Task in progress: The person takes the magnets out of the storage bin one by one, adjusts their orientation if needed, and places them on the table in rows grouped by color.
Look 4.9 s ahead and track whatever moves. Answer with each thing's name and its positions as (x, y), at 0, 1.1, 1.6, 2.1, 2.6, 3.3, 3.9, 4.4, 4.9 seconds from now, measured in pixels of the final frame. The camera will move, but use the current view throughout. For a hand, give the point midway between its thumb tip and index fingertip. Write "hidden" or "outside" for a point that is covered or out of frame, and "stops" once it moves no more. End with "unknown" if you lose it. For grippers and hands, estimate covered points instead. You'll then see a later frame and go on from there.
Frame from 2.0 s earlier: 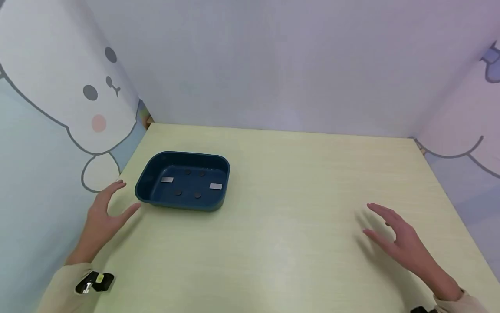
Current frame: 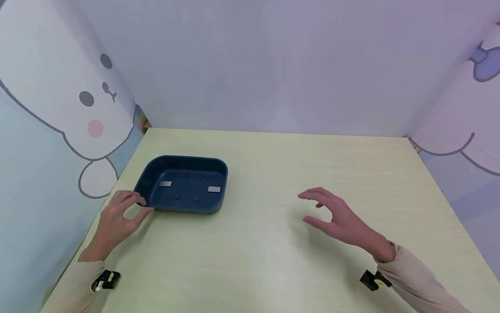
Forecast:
right hand: (303, 211) (269, 204) (256, 202) (243, 195) (233, 190) (217, 184) (207, 184) (209, 187) (203, 186)

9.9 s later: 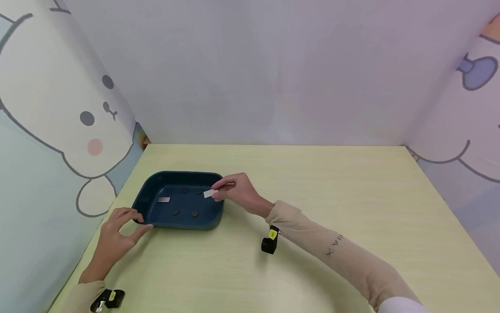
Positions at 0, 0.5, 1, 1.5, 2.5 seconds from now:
silver rectangular magnet: (210, 193) (220, 189) (228, 185) (232, 184) (240, 189)
right hand: (212, 193) (223, 189) (230, 185) (235, 185) (243, 190)

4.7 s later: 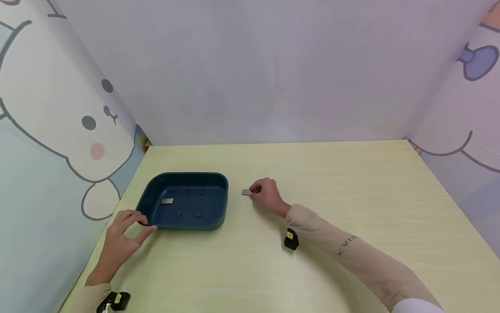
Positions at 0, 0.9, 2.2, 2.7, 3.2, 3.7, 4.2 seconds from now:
right hand: (249, 195) (250, 194) (236, 181) (223, 179) (207, 179) (190, 185) (176, 190)

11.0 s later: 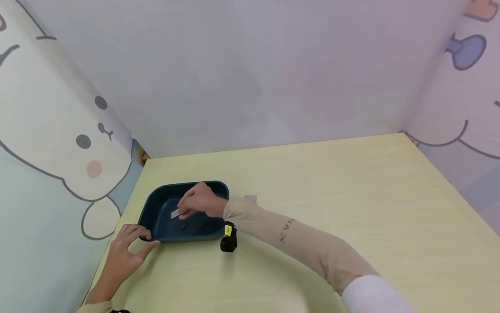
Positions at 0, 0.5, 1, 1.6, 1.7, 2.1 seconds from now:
silver rectangular magnet: (176, 213) (184, 210) (195, 208) (218, 203) (222, 202) (235, 199)
right hand: (174, 213) (184, 208) (198, 208) (222, 203) (226, 202) (239, 198)

